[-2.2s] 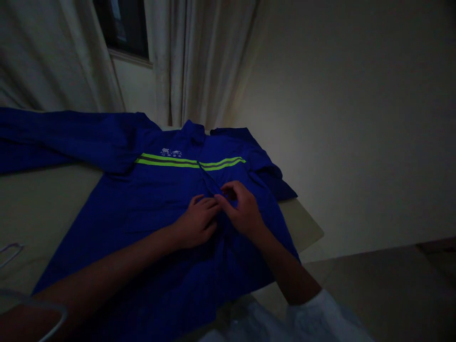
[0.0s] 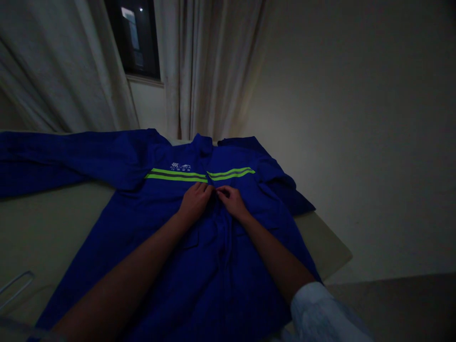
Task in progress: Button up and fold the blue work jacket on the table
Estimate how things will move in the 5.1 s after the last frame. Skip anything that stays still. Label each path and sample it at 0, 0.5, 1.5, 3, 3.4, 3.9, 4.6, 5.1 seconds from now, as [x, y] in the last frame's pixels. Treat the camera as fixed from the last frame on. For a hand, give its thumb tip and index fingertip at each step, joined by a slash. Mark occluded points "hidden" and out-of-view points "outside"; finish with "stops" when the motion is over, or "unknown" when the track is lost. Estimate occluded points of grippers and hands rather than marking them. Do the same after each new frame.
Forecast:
left hand: [208, 193]/[211, 192] [210, 193]/[211, 194] [212, 194]/[214, 193] [210, 192]/[210, 192] [211, 214]/[208, 214] [209, 224]/[213, 221] [210, 220]/[214, 220] [213, 220]/[216, 217]
right hand: [216, 192]/[214, 191] [215, 190]/[214, 189] [216, 189]/[216, 189] [212, 218]/[214, 207] [219, 219]/[220, 210] [224, 215]/[221, 208] [222, 219]/[221, 218] [221, 214]/[220, 219]

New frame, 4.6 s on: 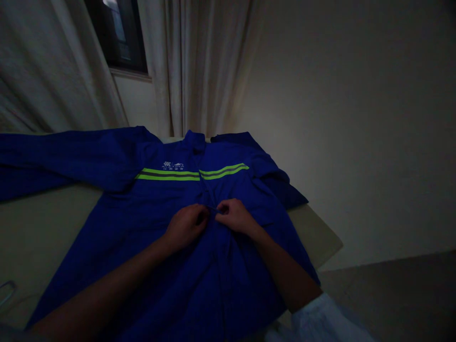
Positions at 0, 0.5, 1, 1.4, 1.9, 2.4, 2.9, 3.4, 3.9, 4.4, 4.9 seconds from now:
left hand: [204, 218]/[208, 218] [207, 218]/[211, 215] [205, 219]/[212, 215] [205, 218]/[209, 216] [201, 217]/[202, 220] [203, 218]/[204, 221] [204, 220]/[201, 219] [207, 217]/[207, 216] [209, 237]/[206, 238] [205, 261]/[212, 262] [209, 258]/[219, 253]
right hand: [217, 216]/[215, 216] [215, 212]/[214, 216] [216, 215]/[213, 221] [215, 218]/[210, 216] [210, 214]/[210, 214] [207, 210]/[209, 212] [205, 216]/[206, 217] [205, 223]/[207, 212] [225, 253]/[219, 249] [224, 256]/[221, 245] [225, 262]/[224, 249]

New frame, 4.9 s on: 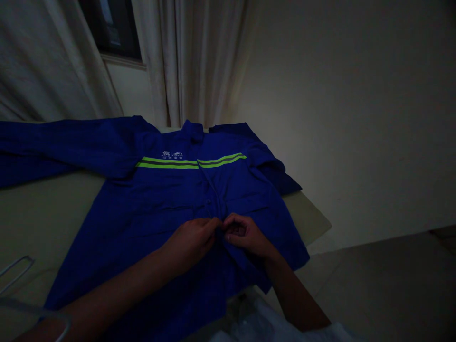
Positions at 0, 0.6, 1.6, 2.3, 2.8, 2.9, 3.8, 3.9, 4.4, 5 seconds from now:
left hand: [210, 236]/[219, 233] [208, 237]/[212, 238] [214, 239]/[214, 242] [210, 239]/[215, 238] [213, 240]/[214, 241] [214, 241]/[216, 242] [209, 242]/[213, 241] stops
right hand: [224, 238]/[224, 228] [222, 234]/[219, 233] [222, 243]/[218, 240] stops

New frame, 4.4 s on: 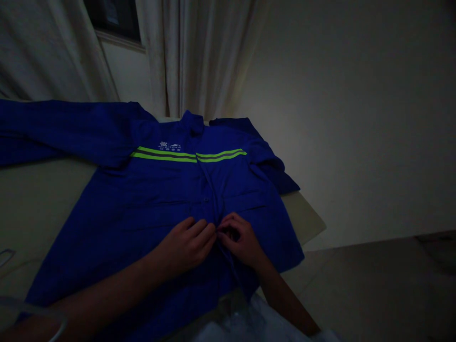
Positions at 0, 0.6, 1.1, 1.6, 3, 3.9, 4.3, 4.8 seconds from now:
blue work jacket with neon stripes: [189, 208] [188, 208] [189, 208] [190, 209] [198, 204] [198, 204] stops
left hand: [210, 237]/[209, 239] [208, 237]/[208, 236] [208, 235]/[208, 237] [209, 234]/[209, 238] [205, 228]/[206, 235] [207, 234]/[210, 237] stops
right hand: [218, 234]/[217, 232] [217, 237]/[215, 234] [218, 233]/[216, 232] [218, 234]/[217, 230] [212, 225]/[212, 225] [210, 228]/[210, 227] stops

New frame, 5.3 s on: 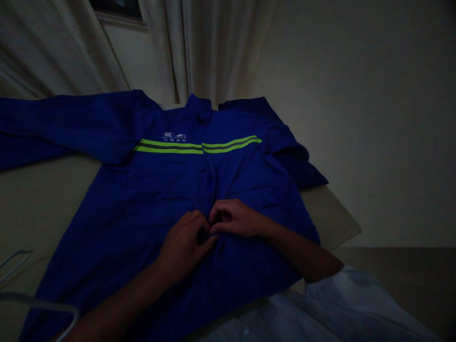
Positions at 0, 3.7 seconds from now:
blue work jacket with neon stripes: [197, 202] [207, 195]
left hand: [214, 235]/[209, 235] [206, 161]/[205, 149]
right hand: [209, 234]/[211, 224] [299, 134]/[301, 136]

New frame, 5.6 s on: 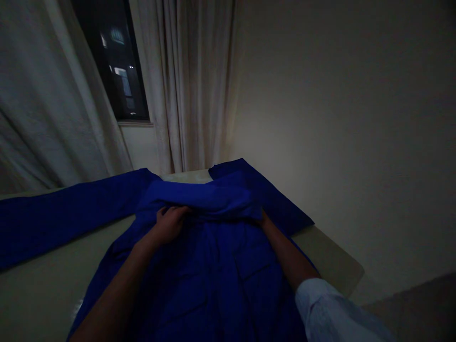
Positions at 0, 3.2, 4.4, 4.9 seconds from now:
blue work jacket with neon stripes: [207, 258] [178, 327] [257, 199] [257, 199]

